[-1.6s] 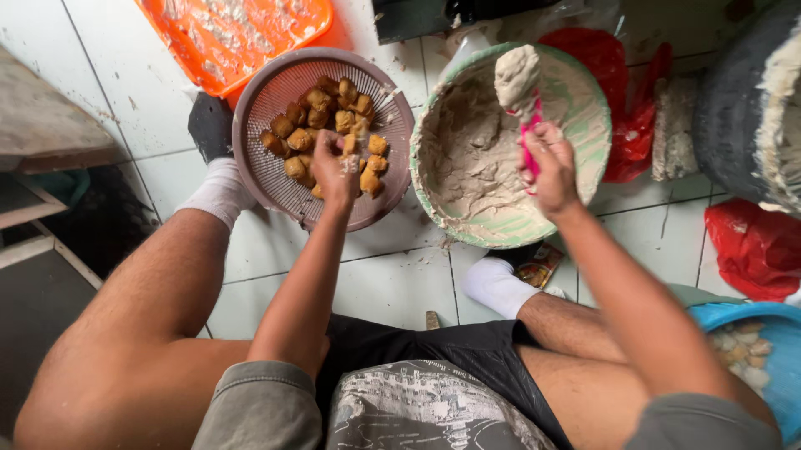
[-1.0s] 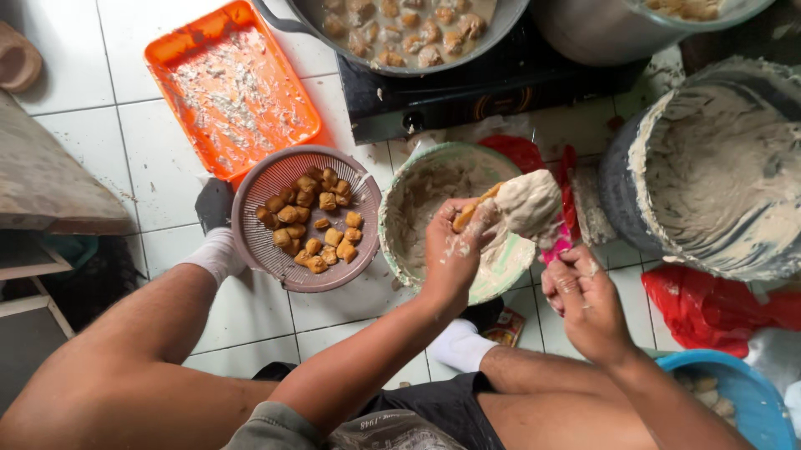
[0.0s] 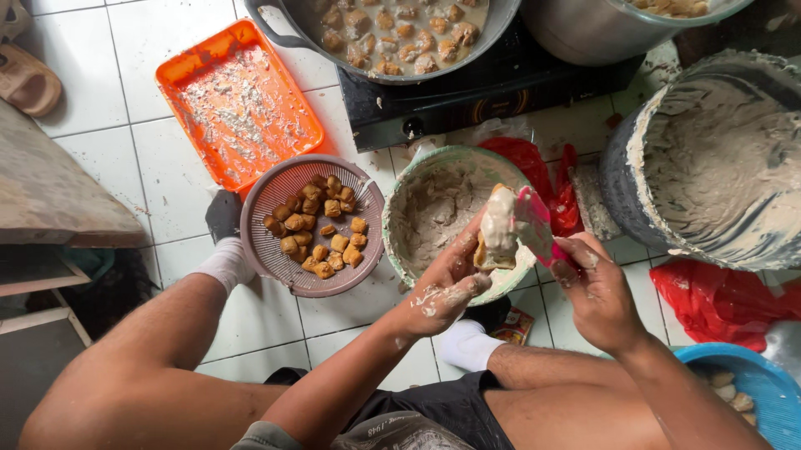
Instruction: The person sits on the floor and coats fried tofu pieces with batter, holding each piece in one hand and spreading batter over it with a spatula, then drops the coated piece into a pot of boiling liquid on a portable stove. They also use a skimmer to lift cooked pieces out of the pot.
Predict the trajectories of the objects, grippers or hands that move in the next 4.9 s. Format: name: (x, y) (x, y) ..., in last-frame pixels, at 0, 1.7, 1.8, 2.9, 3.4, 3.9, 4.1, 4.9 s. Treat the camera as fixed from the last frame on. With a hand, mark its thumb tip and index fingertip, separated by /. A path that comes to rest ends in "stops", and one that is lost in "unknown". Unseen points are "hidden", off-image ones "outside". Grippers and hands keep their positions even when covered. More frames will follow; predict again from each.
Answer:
pink plastic spatula: (539, 234) (538, 228) (520, 229) (462, 244) (528, 236) (543, 242) (548, 235) (540, 247)
fried tofu piece: hidden hidden hidden (327, 230) (436, 238) (498, 282) (504, 269) (509, 224)
left hand: (488, 280)/(494, 206) (438, 56)/(414, 44) (420, 88)/(403, 75) (339, 237)/(339, 225) (447, 240)/(437, 217) (508, 292)/(492, 257) (505, 280)/(508, 267) (484, 228)/(507, 199)
right hand: (554, 264)/(545, 247) (543, 258)/(536, 265) (531, 257)/(530, 262) (461, 251)/(461, 259) (519, 265)/(522, 259) (522, 283)/(528, 260) (522, 273)/(533, 253) (553, 264)/(549, 254)

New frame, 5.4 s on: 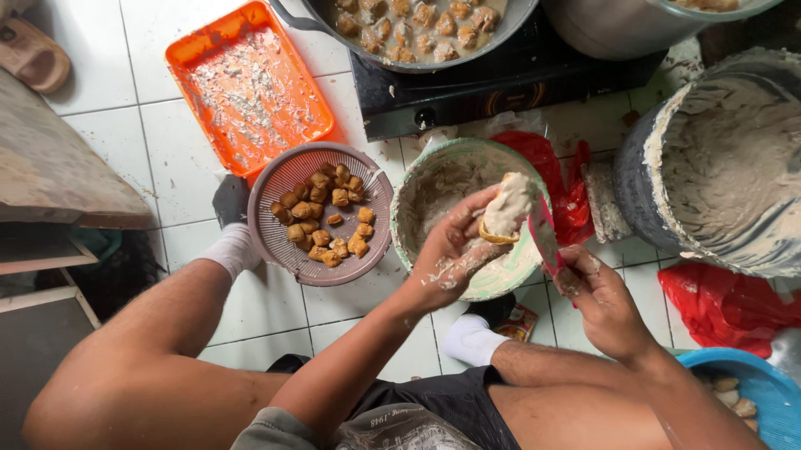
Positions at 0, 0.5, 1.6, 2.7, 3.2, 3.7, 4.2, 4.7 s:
pink plastic spatula: (547, 245) (520, 236) (519, 275) stops
wire skimmer with wooden handle: hidden hidden outside (742, 10) outside outside outside (685, 10)
fried tofu piece: (502, 219) (482, 212) hidden hidden hidden hidden hidden hidden
left hand: (502, 251)/(505, 191) (479, 236)/(488, 183) (308, 149)/(292, 118) (285, 238)/(293, 210) (305, 285)/(321, 251) (296, 293)/(313, 261) (343, 265)/(362, 218) (579, 207)/(585, 127)
right hand: (560, 274)/(547, 268) (535, 271)/(524, 268) (762, 73)/(786, 52) (710, 107)/(724, 105) (686, 96)/(695, 105) (724, 97)/(767, 81) (622, 46)/(625, 52) (586, 105)/(587, 110)

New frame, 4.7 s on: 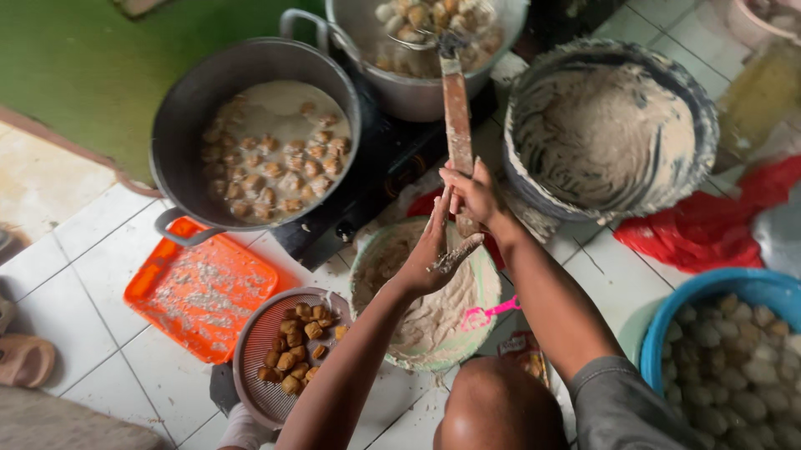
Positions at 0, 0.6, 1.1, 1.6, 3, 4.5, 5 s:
wire skimmer with wooden handle: (453, 81) (456, 97) (441, 104) (711, 280) (518, 26) (449, 61) (457, 97)
left hand: (480, 244)/(446, 184) (466, 287)/(466, 223) (457, 293)/(465, 242) (423, 317)/(433, 288) (370, 339)/(376, 314) (429, 328)/(430, 287) (425, 344)/(424, 310)
right hand: (440, 167)/(445, 168) (444, 197)/(449, 194) (439, 203)/(442, 202) (663, 428)/(658, 407) (529, 101)/(542, 96) (448, 166)/(452, 156) (456, 193)/(460, 181)

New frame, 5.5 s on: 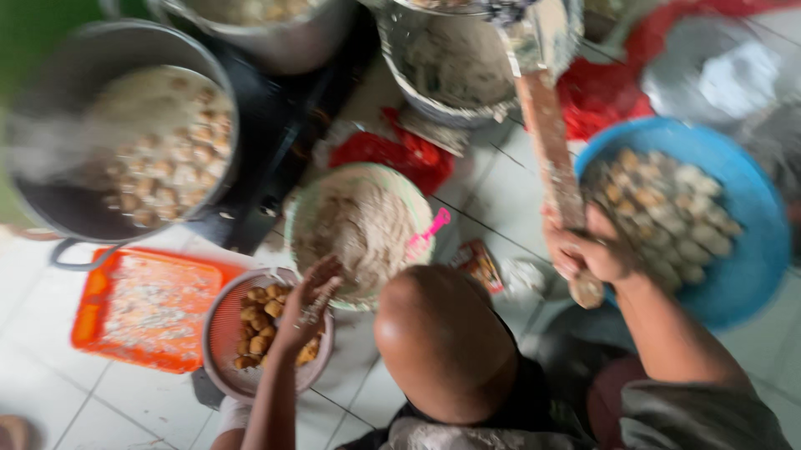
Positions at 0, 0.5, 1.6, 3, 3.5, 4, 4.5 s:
wire skimmer with wooden handle: (536, 87) (733, 303) outside (293, 17) (313, 4) (605, 151) (763, 346)
left hand: (337, 284)/(334, 258) (352, 283)/(351, 263) (337, 280)/(335, 266) (353, 284)/(351, 268) (356, 277)/(353, 261) (359, 279)/(359, 264) (359, 281)/(361, 265)
right hand: (555, 237)/(548, 218) (737, 426)/(762, 411) (378, 13)/(390, 6) (336, 113)/(341, 112) (363, 118)/(365, 119) (622, 303)/(611, 289) outside

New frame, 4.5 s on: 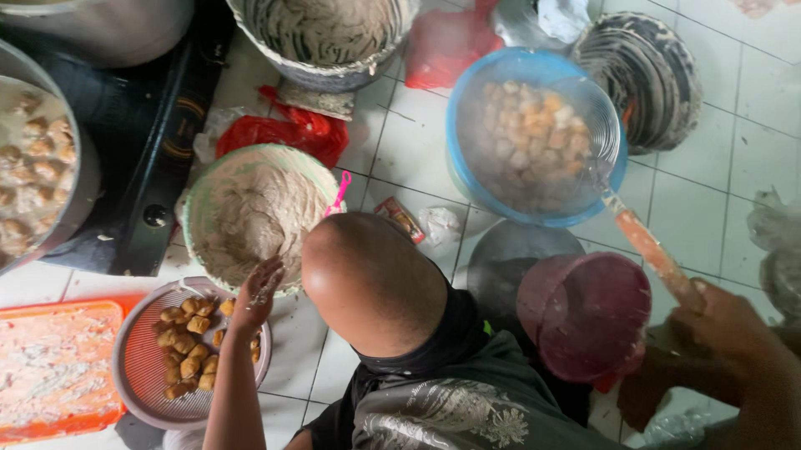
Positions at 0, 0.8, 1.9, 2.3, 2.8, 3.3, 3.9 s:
wire skimmer with wooden handle: (625, 219) outside outside outside outside outside outside
left hand: (282, 267)/(280, 251) (262, 264)/(256, 251) (267, 264)/(265, 252) (263, 280)/(260, 273) (263, 281)/(261, 275) (270, 269)/(266, 259) (273, 275)/(266, 264)
right hand: (672, 308)/(682, 302) (344, 41)/(355, 33) (140, 13)/(147, 25) (118, 45)/(127, 43) (162, 54)/(157, 43) (227, 87)/(219, 75) (267, 115)/(254, 98)

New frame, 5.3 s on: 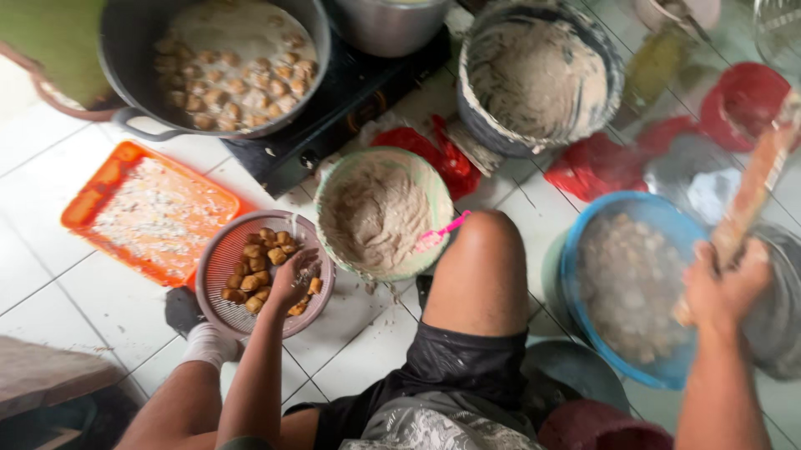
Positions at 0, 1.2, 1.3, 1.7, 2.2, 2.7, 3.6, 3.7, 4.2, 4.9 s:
pink plastic spatula: (442, 231) (442, 231) (442, 231) (442, 231) (442, 231) (442, 231) (442, 231) (442, 231) (431, 231) (366, 230)
wire skimmer with wooden handle: (771, 150) outside outside outside (706, 255) (775, 285) outside (430, 3) hidden hidden
left hand: (323, 259)/(319, 245) (293, 308)/(283, 294) (294, 307)/(284, 293) (299, 300)/(290, 284) (300, 288)/(291, 269) (297, 277)/(278, 263) (302, 300)/(283, 281) (304, 301)/(289, 283) (304, 299)/(288, 286) (301, 279)/(297, 264)
right hand: (698, 249)/(720, 246) outside/(383, 6) (398, 5)/(391, 13) (517, 76)/(495, 77) (733, 381)/(714, 355) (746, 398)/(775, 384) (439, 9)/(431, 17) outside/(440, 11) (450, 233)/(459, 211) (397, 236)/(385, 228)

